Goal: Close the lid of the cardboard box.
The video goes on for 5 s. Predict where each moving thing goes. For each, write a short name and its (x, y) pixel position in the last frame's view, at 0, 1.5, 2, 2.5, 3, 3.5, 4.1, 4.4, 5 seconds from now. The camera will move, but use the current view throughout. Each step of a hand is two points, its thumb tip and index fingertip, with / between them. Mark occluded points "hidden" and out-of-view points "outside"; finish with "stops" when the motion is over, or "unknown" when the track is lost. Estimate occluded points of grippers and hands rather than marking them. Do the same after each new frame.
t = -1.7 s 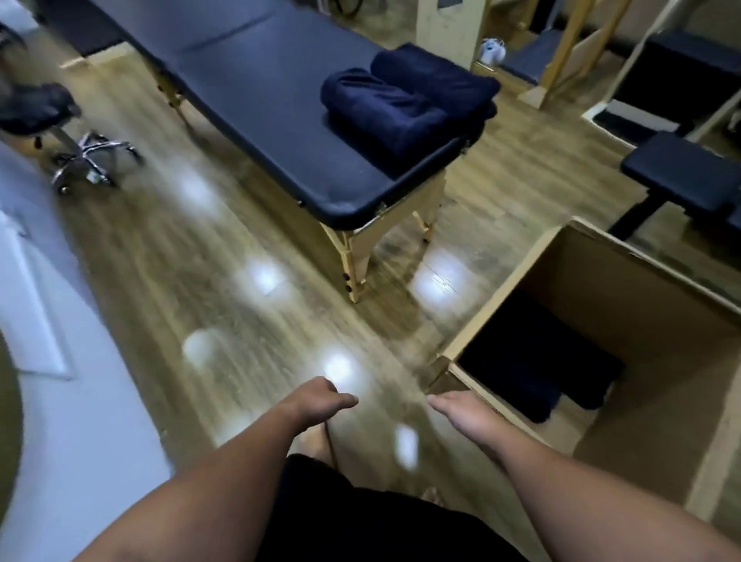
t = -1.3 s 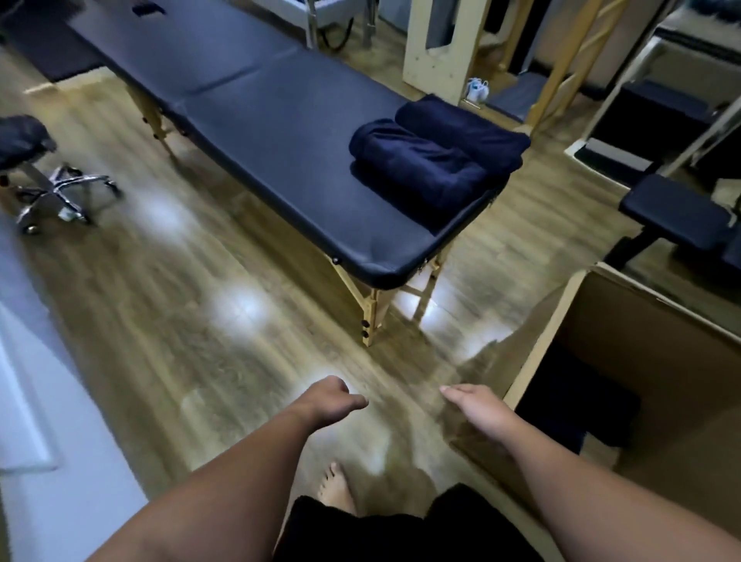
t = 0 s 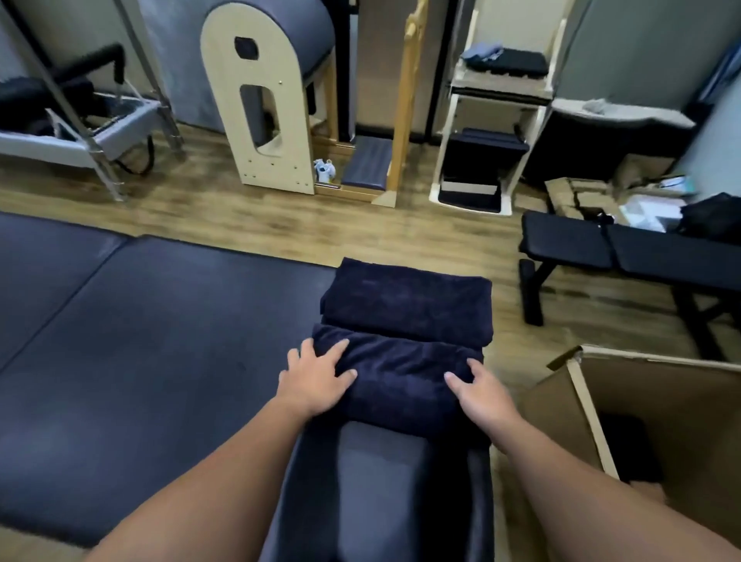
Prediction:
folded navy towel: (399, 382) outside outside outside outside outside outside outside outside
left hand: (354, 368)/(344, 337) outside/(600, 561) outside/(723, 532) (721, 546)/(688, 506) (606, 561)/(597, 538) outside/(579, 542) (598, 556)/(576, 543) outside outside
right hand: (447, 375)/(469, 359) outside outside outside outside outside/(658, 549) (634, 557)/(640, 545) outside outside

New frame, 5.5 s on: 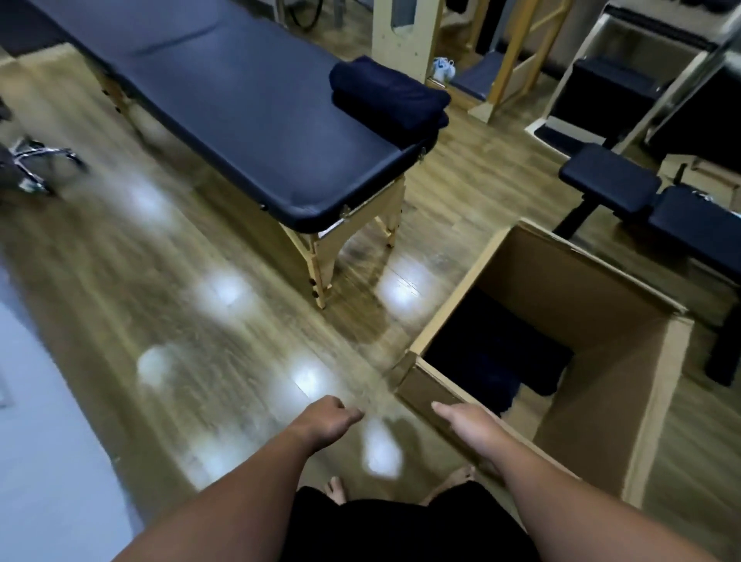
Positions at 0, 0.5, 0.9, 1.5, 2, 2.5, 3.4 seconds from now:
folded navy towel: (390, 95) (390, 95) (390, 95) (390, 95) (392, 94) (394, 111) (362, 193)
left hand: (359, 408)/(342, 426) (299, 333)/(286, 347) (301, 230)/(293, 243) (318, 114)/(303, 116) (359, 61)/(362, 58) (371, 89)/(376, 65) (337, 158)/(357, 140)
right hand: (431, 402)/(438, 416) (378, 335)/(381, 350) (360, 229)/(374, 248) (375, 131)/(376, 148) (421, 84)/(437, 96) (416, 109)/(442, 107) (388, 204)/(428, 202)

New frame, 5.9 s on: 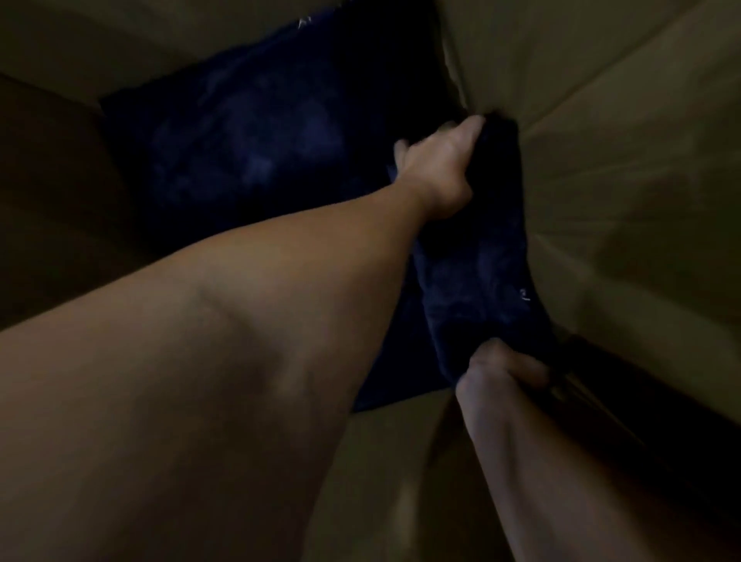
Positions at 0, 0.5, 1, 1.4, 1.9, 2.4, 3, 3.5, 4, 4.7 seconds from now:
folded navy towel: (480, 255) (469, 262) (466, 253) (466, 298) (466, 298) (466, 298) (466, 298) (466, 298) hidden hidden
large cardboard box: (382, 267) (382, 267) (382, 267) (382, 267) (382, 267) (280, 147) (213, 517) hidden hidden hidden
left hand: (458, 185)/(477, 127) (462, 237)/(482, 178) (463, 276)/(440, 272) outside unknown

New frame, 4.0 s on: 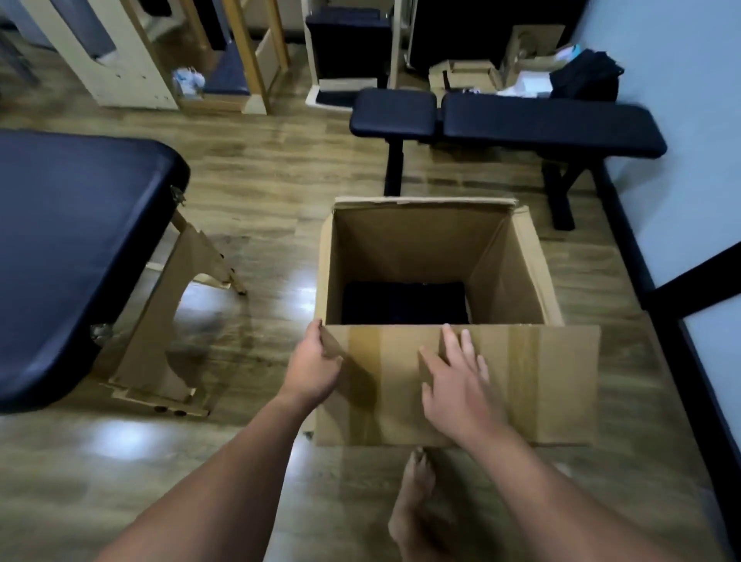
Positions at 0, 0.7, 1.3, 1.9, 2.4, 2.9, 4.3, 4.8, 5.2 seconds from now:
large cardboard box: (438, 313) (434, 296) (419, 270) (418, 256) (424, 259) (436, 292) (387, 341) (409, 350) (440, 334)
left hand: (337, 359)/(320, 321) (334, 282)/(340, 287) (349, 185)/(342, 206) (350, 189)/(336, 174) (330, 205)/(341, 185) (334, 298)/(334, 275) (294, 436)/(282, 409) (310, 458)/(312, 426) (356, 454)/(354, 447)
right hand: (423, 380)/(423, 339) (400, 285)/(404, 283) (376, 200)/(387, 191) (381, 167)/(387, 163) (383, 168)/(389, 154) (374, 285)/(374, 254) (315, 439)/(302, 424) (324, 446)/(320, 395) (416, 445)/(423, 436)

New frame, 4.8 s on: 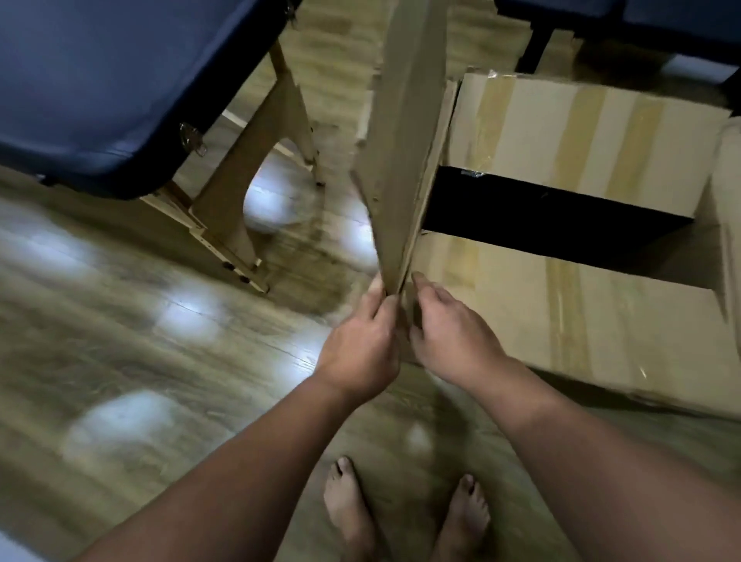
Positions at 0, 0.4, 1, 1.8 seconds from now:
large cardboard box: (562, 232) (596, 234) (579, 247) (605, 257)
left hand: (395, 328)/(400, 299) (448, 342)/(445, 337) (721, 409)/outside outside
right hand: (410, 323)/(416, 269) (518, 358)/(524, 355) outside outside

